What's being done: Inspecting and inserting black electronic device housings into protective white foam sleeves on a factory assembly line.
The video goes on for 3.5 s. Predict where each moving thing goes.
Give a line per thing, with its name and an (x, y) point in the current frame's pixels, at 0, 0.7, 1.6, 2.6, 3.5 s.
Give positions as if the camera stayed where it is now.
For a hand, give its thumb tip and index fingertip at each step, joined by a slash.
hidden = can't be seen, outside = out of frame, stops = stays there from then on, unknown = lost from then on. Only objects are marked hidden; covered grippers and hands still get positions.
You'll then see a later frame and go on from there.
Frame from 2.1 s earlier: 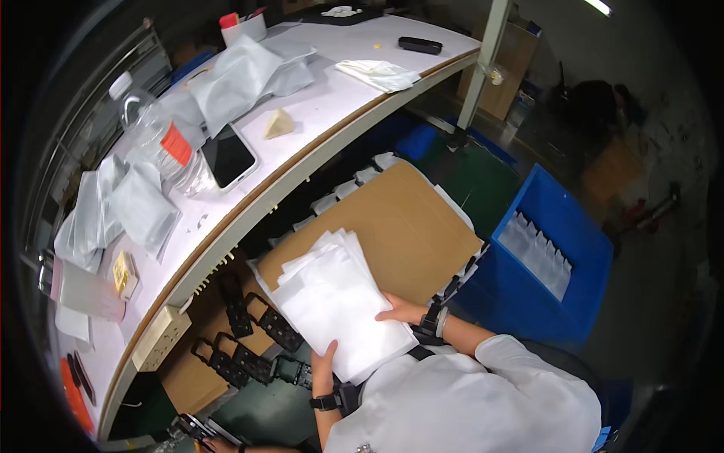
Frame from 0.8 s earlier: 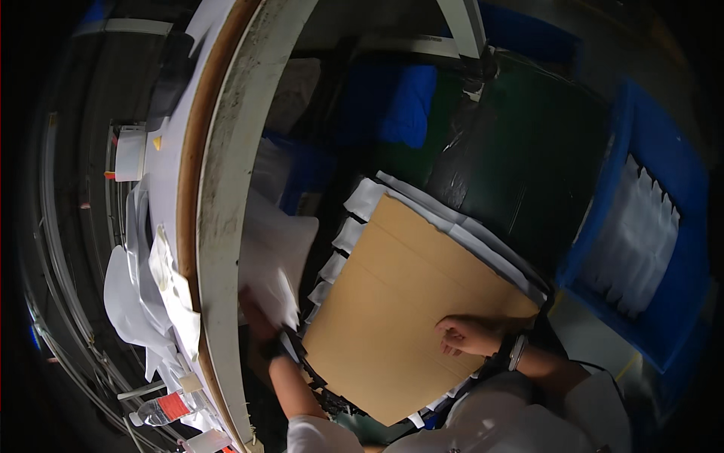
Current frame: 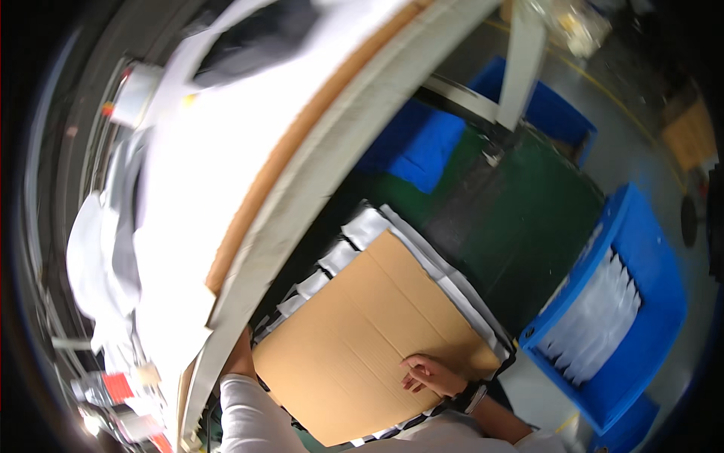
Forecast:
brown cardboard sheet: (368, 342) (369, 346) (360, 378) (661, 204) (598, 75)
left hand: (245, 236)/(231, 224) (344, 407)/(326, 404) (299, 420)/(290, 403) (337, 399)/(341, 379) (352, 420)/(350, 411)
right hand: (409, 372)/(401, 370) (496, 327)/(505, 300) (496, 335)/(520, 314) (654, 284)/(662, 275) (608, 133)/(608, 115)

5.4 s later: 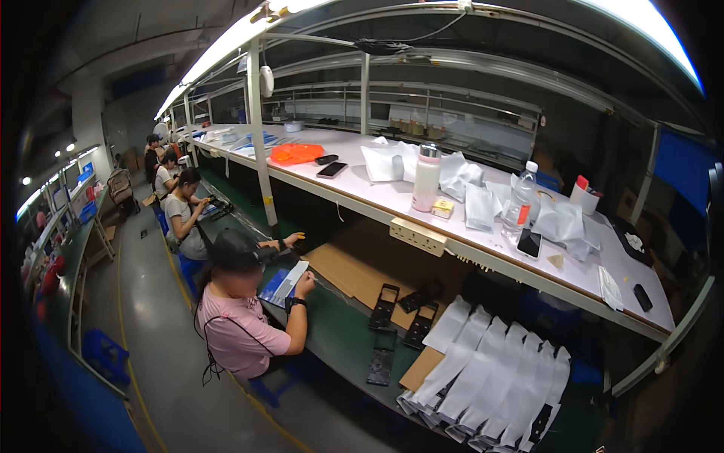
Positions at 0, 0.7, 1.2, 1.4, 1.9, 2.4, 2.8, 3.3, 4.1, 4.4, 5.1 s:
left hand: outside outside outside outside outside outside outside outside outside outside (356, 430)/(353, 432)
right hand: outside outside outside outside outside outside outside outside outside outside (392, 431)/(390, 431)

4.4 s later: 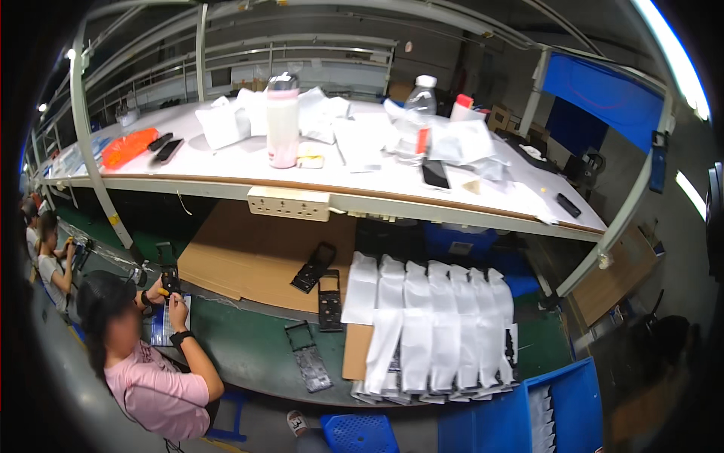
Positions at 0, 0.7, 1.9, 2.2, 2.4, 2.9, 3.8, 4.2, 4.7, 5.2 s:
black device housing: hidden hidden hidden hidden (359, 267) (326, 311) (384, 329) (368, 316) (376, 315) (357, 318)
pair of white foam sleeves: (361, 289) (361, 289) (361, 289) (366, 284) (351, 287) (329, 332) (400, 335) (393, 324) (423, 346) (382, 369)
left hand: outside (330, 431)/(329, 434) (355, 298)/(343, 283) (369, 296)/(349, 266) (350, 292)/(331, 265) (324, 354)/(299, 317) (369, 367)/(358, 344) (360, 341)/(359, 337) (356, 334)/(357, 332) (341, 311)/(349, 309)
right hand: outside (363, 414)/(361, 414) (364, 409)/(359, 402) (362, 413)/(356, 405) (352, 414)/(343, 406) (354, 429)/(340, 424) (409, 365)/(416, 348) (416, 367)/(411, 359) (433, 381)/(429, 380) (404, 383)/(405, 380)

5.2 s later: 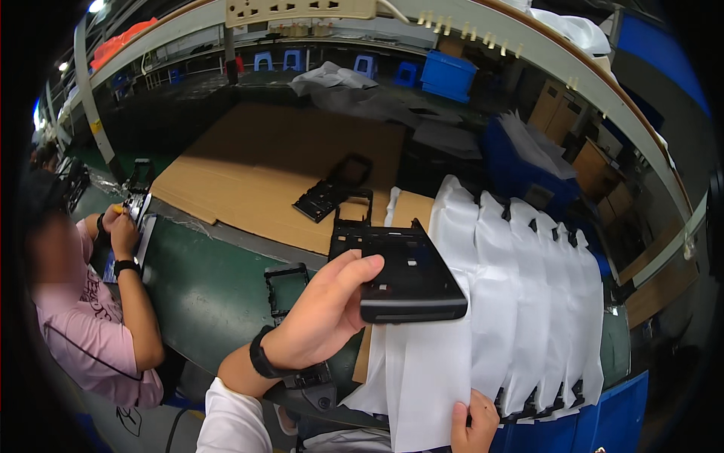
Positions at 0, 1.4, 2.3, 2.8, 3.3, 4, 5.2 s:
black device housing: (405, 272) (409, 249) (447, 295) (444, 298) (439, 295) (429, 290) (349, 232)
pair of white foam sleeves: (430, 379) (414, 349) (425, 365) hidden hidden hidden (456, 337)
left hand: (372, 251)/(388, 252) (387, 275)/(412, 295) (414, 292)/(428, 304) (423, 283)/(435, 296) (428, 282)/(442, 285) (427, 286)/(432, 283) (341, 265)/(366, 294)
right hand: (459, 405)/(461, 397) (440, 405)/(448, 405) (450, 402)/(454, 412) (458, 390)/(463, 391) (460, 399)/(465, 402) (453, 398)/(462, 391) (456, 402)/(469, 390)

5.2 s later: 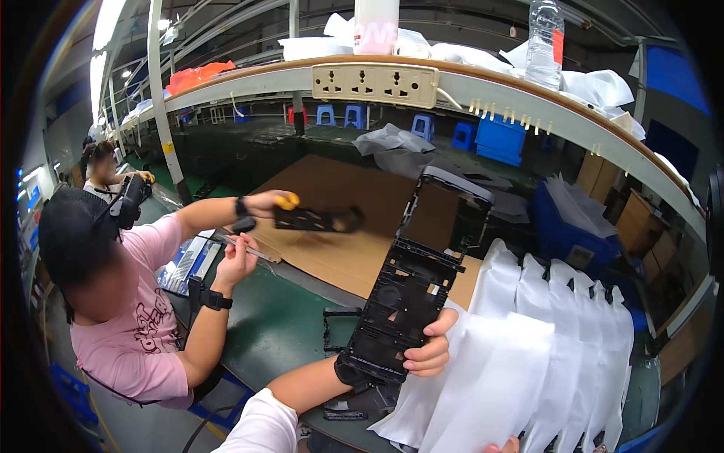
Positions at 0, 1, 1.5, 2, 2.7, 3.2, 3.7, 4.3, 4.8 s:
black device housing: (416, 281) (340, 274) (317, 240) (319, 247) stops
pair of white foam sleeves: (492, 385) outside (367, 441) (378, 447) (380, 414) (340, 376) (346, 392) (393, 370) (393, 370)
black device housing: (343, 345) (343, 345) (343, 345) (313, 332) (247, 305) stops
white foam sleeve: (421, 391) (421, 391) (421, 391) (421, 391) (421, 391) (421, 391) (421, 391) (421, 391) (468, 368)
left hand: (405, 307)/(422, 333) (315, 272)/(318, 273) (328, 251)/(321, 248) (329, 384)/(301, 351) (350, 435)/(361, 415) (323, 379)/(315, 362) (318, 372)/(311, 361) (397, 391)/(392, 353) (443, 411)/(433, 355)
right hand: (482, 446)/(496, 437) outside outside outside outside/(397, 445) outside/(299, 432) (325, 447)/(336, 426) (342, 442)/(351, 418) (342, 439)/(348, 422)

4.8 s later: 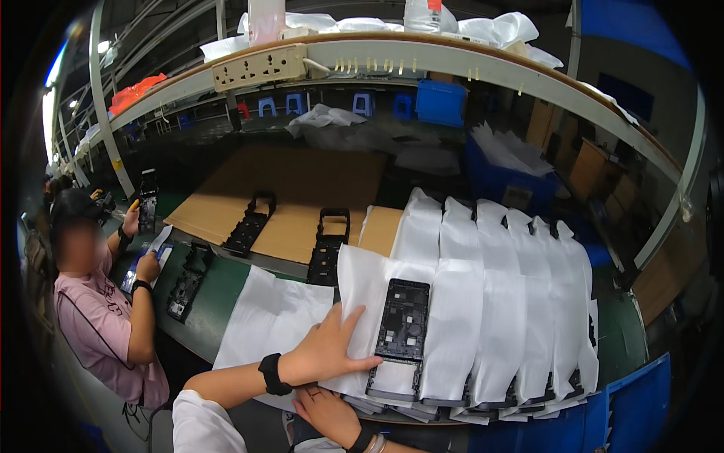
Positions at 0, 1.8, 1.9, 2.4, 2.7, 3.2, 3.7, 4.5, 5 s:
black device housing: (400, 335) (272, 331) (265, 328) (266, 361) (287, 303) (304, 290) (300, 277) (311, 278) (290, 228)
white foam sleeve: (362, 300) (258, 322) stops
left hand: (377, 360)/(358, 305) (262, 385)/(254, 347) (255, 382)/(248, 347) (260, 384)/(263, 368) (305, 314)/(282, 269) (290, 329)/(289, 304) (280, 300)/(289, 277) (290, 265)/(304, 263) (289, 255)/(291, 240)
right hand: (297, 404)/(298, 386) (300, 407)/(297, 376) (300, 407)/(296, 376) (304, 414)/(299, 390) (307, 412)/(293, 379) (305, 412)/(293, 379) (303, 417)/(297, 379) (304, 418)/(295, 380) (285, 425)/(281, 387)

